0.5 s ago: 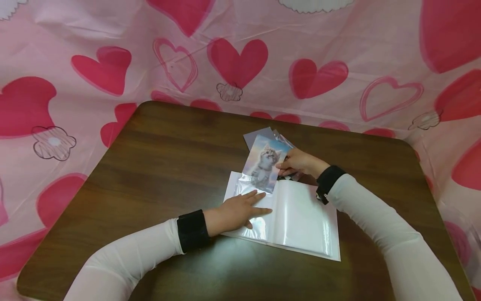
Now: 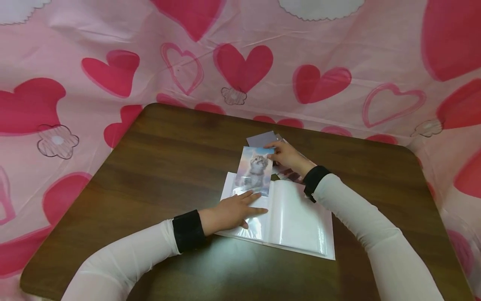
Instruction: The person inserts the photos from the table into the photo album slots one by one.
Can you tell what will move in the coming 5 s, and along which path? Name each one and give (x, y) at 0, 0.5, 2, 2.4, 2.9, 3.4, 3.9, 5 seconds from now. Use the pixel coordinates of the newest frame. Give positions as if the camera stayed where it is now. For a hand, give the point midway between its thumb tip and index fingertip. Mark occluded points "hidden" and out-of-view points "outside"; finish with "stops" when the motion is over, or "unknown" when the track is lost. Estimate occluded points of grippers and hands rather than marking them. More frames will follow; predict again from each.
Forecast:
photo of kitten against pastel sky: (255, 171) (248, 190) (244, 200) stops
gray photo of dark cat: (262, 141) (262, 141) (268, 153) (267, 155) (288, 159) (301, 155) stops
left hand: (255, 222) (252, 232) (249, 237) (248, 239) (270, 228) (292, 231) (293, 229) (292, 226)
right hand: (262, 153) (256, 170) (265, 142) (265, 143) (299, 150) (308, 159) (311, 160) (313, 161)

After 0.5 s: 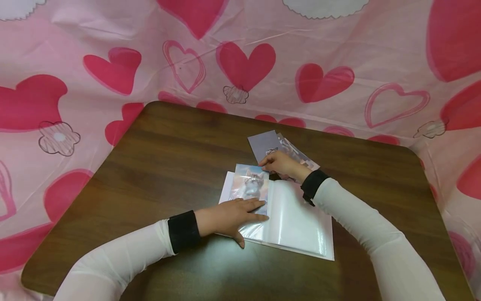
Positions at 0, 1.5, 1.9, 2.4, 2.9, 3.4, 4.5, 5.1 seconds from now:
photo of kitten against pastel sky: (250, 189) (246, 199) stops
gray photo of dark cat: (266, 148) (270, 153) (269, 154) (291, 158) (303, 155) stops
left hand: (253, 231) (250, 237) (249, 239) (271, 228) (294, 231) (294, 229) stops
right hand: (258, 169) (267, 141) (267, 142) (301, 150) (309, 158) (313, 160) (315, 160) (316, 163)

